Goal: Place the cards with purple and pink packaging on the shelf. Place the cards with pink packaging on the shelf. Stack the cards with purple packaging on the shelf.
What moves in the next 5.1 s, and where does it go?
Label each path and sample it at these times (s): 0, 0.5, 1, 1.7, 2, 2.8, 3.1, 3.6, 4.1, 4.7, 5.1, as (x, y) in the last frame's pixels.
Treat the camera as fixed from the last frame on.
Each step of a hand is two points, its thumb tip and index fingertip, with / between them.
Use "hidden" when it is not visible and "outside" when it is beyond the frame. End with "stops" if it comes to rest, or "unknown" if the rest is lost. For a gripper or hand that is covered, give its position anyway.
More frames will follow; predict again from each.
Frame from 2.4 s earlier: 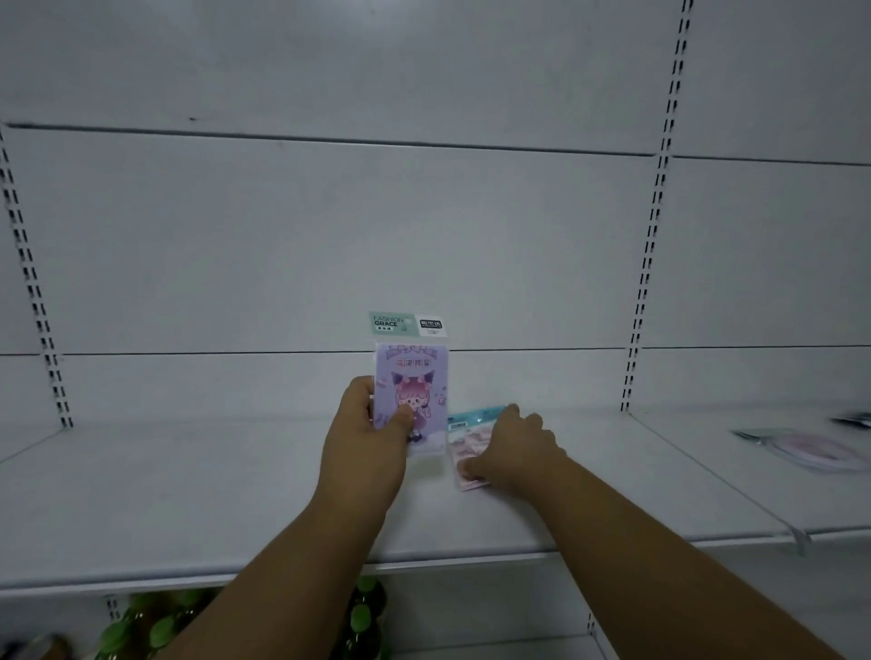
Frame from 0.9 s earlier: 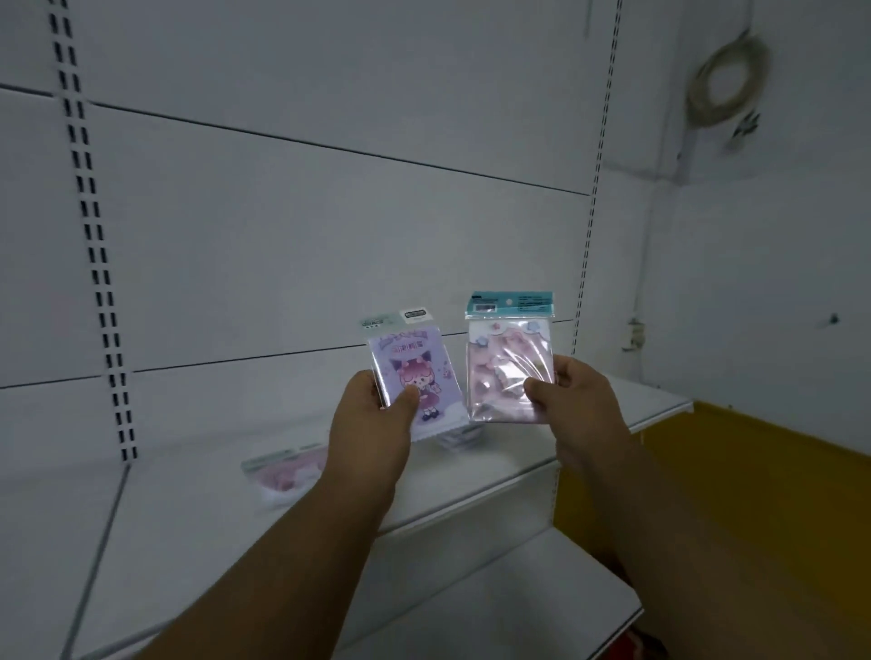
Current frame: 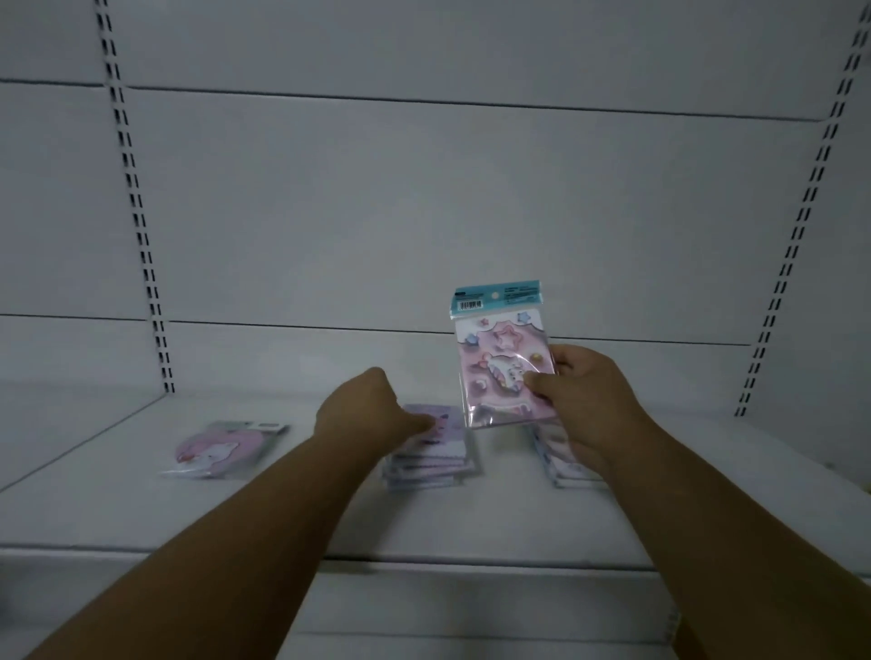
pink card packet with teal header: (504, 357) (576, 408) (582, 436) stops
round pink cards in clear wrappers: (222, 450) (222, 450) (222, 450) (222, 450) (222, 450) (214, 452) (196, 454) (190, 458) (180, 458) (197, 457) (197, 457)
left hand: (434, 414)/(392, 402) (526, 359)/(515, 359) (544, 398)/(531, 381) (324, 399)/(312, 386) (202, 423)/(196, 412) (193, 444)/(176, 428) (168, 473)/(161, 457) (163, 471)/(154, 463) (156, 470)/(151, 463) (200, 452)/(205, 434) (362, 415)/(352, 431)
right hand: (524, 380)/(519, 361) (597, 411)/(602, 413) (600, 429)/(626, 431) (319, 338)/(341, 312) (212, 355)/(243, 328) (241, 443)/(263, 443) (215, 478)/(234, 464) (213, 479)/(235, 462) (213, 476)/(222, 468) (256, 454)/(269, 437) (419, 420)/(430, 411)

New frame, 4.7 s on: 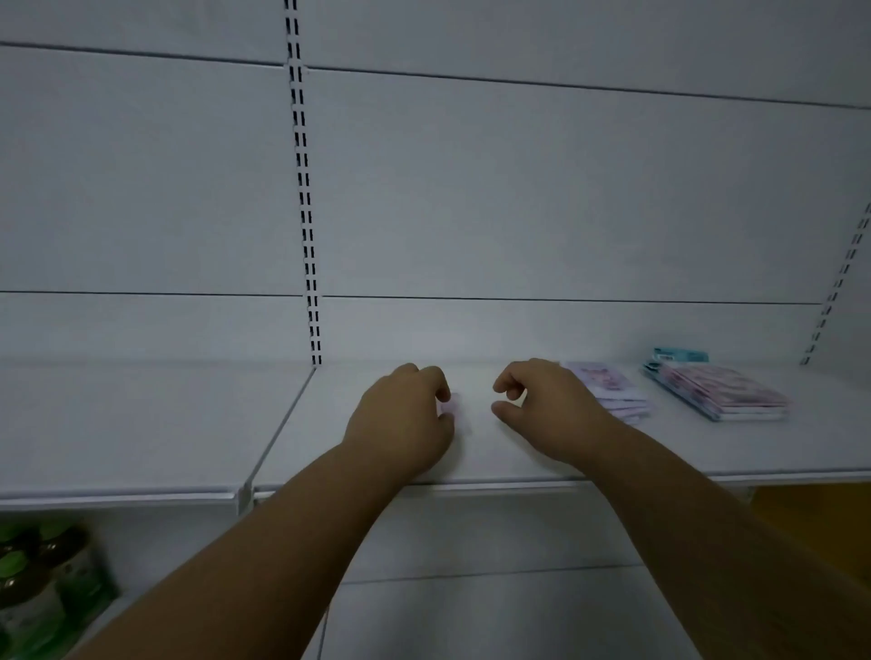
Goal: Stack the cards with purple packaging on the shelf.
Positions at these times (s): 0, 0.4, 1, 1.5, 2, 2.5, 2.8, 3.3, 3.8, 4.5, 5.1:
purple cartoon card packet: (600, 380) (600, 380) (596, 369) (609, 366) (588, 374) (578, 372) (571, 389) (579, 389) (569, 387) stops
stack of purple card packets: (607, 393) (607, 393) (596, 381) (603, 364) (591, 373) (583, 372) (576, 398) (585, 401) (573, 399) stops
left hand: (452, 403)/(447, 389) (568, 368)/(546, 384) (580, 382)/(553, 371) (612, 382)/(600, 344) (591, 396)/(577, 347) (570, 395)/(554, 376) (556, 388)/(534, 402) (553, 414)/(542, 430) (534, 421)/(534, 428) (534, 409)/(528, 414) (548, 398)/(535, 415)
right hand: (491, 404)/(493, 390) (610, 371)/(610, 364) (602, 391)/(610, 359) (595, 372)/(605, 341) (605, 385)/(601, 346) (604, 385)/(593, 387) (590, 385)/(614, 410) (612, 427)/(627, 431) (602, 424)/(616, 430) (605, 417)/(617, 423) (609, 406)/(622, 422)

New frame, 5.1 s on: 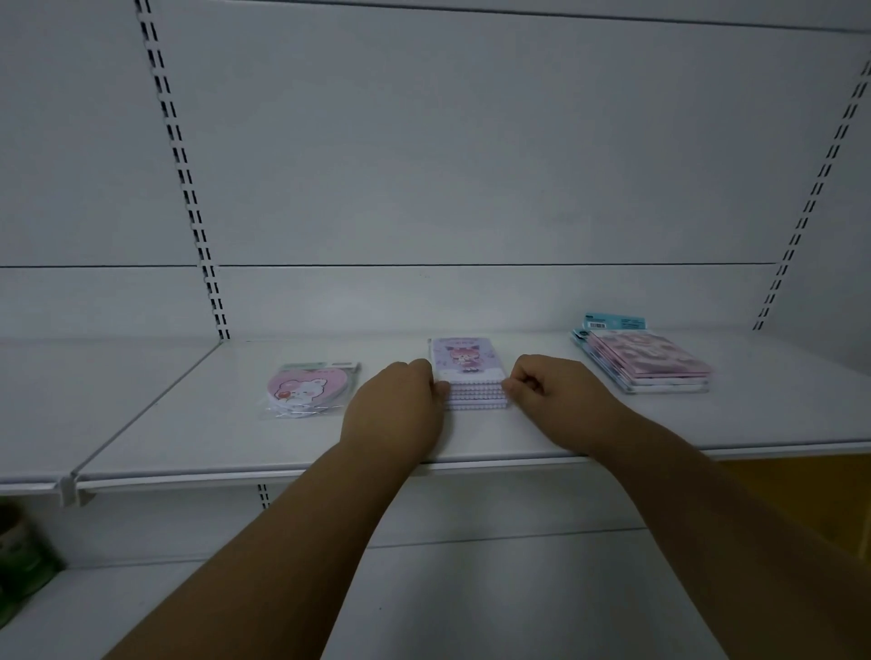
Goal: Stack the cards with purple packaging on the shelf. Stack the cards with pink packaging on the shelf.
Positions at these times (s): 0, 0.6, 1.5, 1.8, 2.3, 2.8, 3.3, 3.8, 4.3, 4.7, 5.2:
left hand: (438, 372)/(423, 391) (432, 373)/(423, 393) (430, 391)/(423, 401) (417, 353)/(419, 370) (429, 357)/(431, 371) (420, 366)/(419, 383) (433, 390)/(426, 401) (432, 389)/(424, 405) (436, 341)/(425, 370) (435, 347)/(421, 361) (613, 336)/(598, 352)
right hand: (504, 380)/(518, 397) (504, 386)/(516, 396) (501, 397)/(515, 403) (517, 344)/(511, 357) (493, 347)/(500, 363) (513, 351)/(523, 384) (501, 400)/(514, 406) (507, 381)/(514, 397) (513, 330)/(512, 352) (503, 327)/(513, 358) (670, 329)/(684, 347)

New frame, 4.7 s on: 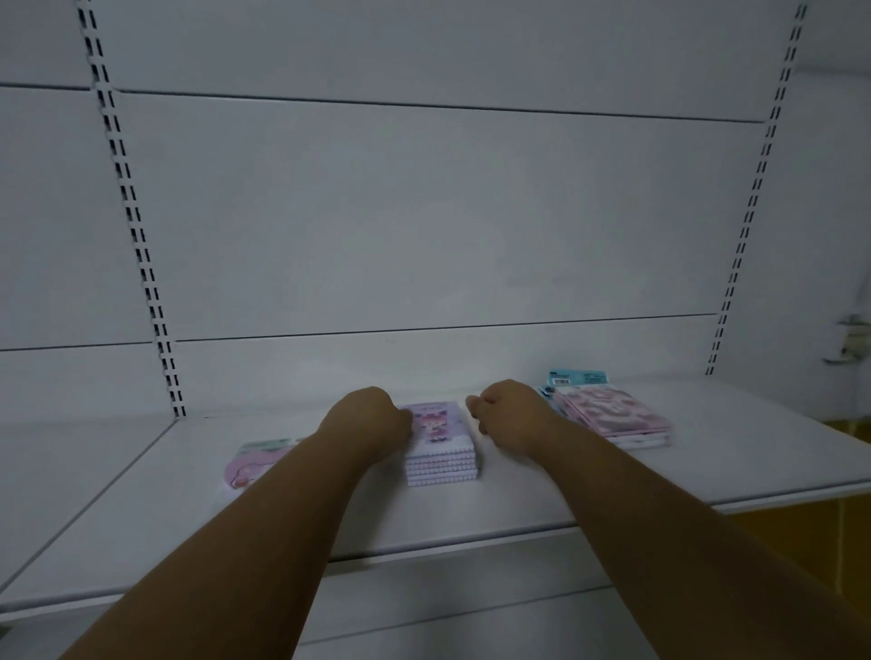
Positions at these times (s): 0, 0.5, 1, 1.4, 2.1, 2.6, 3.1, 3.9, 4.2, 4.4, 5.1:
pink card packet with teal header: (607, 406) (612, 407) (601, 400) (589, 394) (585, 393) (586, 415) (599, 413) (596, 413) (602, 413) (601, 413) (591, 414)
stack of pink card packets: (607, 414) (615, 414) (605, 407) (591, 390) (586, 392) (589, 421) (603, 421) (599, 422) (605, 423) (604, 422) (594, 423)
left hand: (403, 417)/(389, 432) (575, 397)/(563, 414) (593, 414)/(552, 385) (584, 394)/(564, 365) (566, 413)/(564, 394) (568, 418)/(545, 426) (576, 446)/(555, 460) (572, 445)/(551, 458) (577, 432)/(560, 447) (572, 430)/(561, 445) (544, 417)/(533, 432)
right hand: (469, 393)/(481, 424) (628, 386)/(643, 403) (614, 402)/(627, 404) (591, 380)/(590, 369) (609, 406)/(598, 400) (608, 409)/(629, 429) (640, 451)/(663, 455) (639, 450)/(657, 454) (643, 439)/(669, 449) (645, 435)/(662, 447) (655, 395)/(652, 425)

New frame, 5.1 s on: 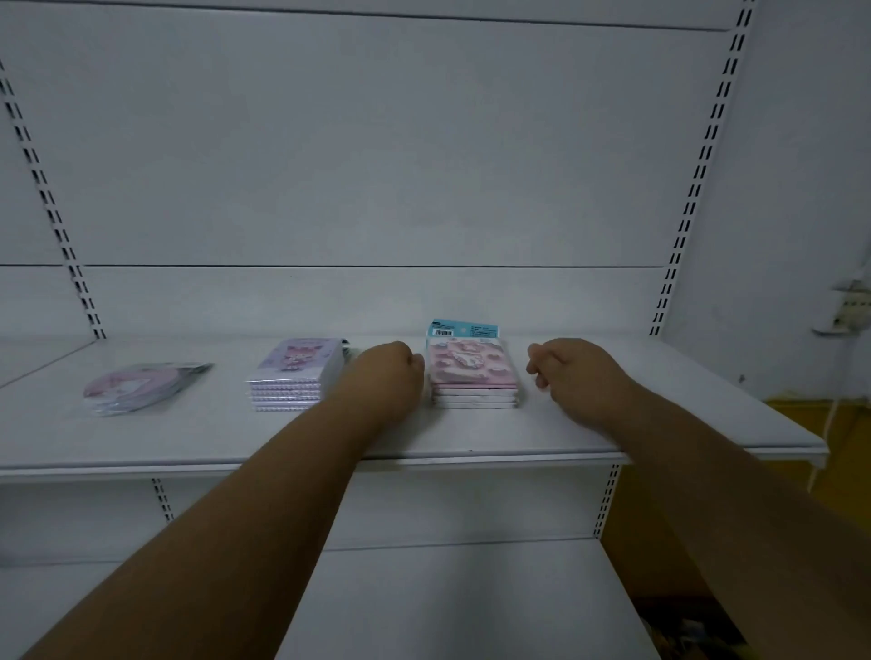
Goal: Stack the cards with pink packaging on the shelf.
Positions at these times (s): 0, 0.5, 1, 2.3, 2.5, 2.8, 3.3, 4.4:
left hand: (413, 357)/(407, 372) (428, 356)/(419, 359) (434, 382)/(419, 390) (435, 382)/(422, 385) (437, 391)/(416, 391) (435, 393)/(421, 398) (424, 349)/(419, 364) (425, 348)/(419, 367)
right hand: (532, 342)/(531, 374) (495, 345)/(513, 379) (503, 386)/(523, 398) (515, 385)/(527, 395) (506, 396)/(525, 399) (503, 403)/(519, 404) (508, 340)/(512, 367) (503, 347)/(513, 363)

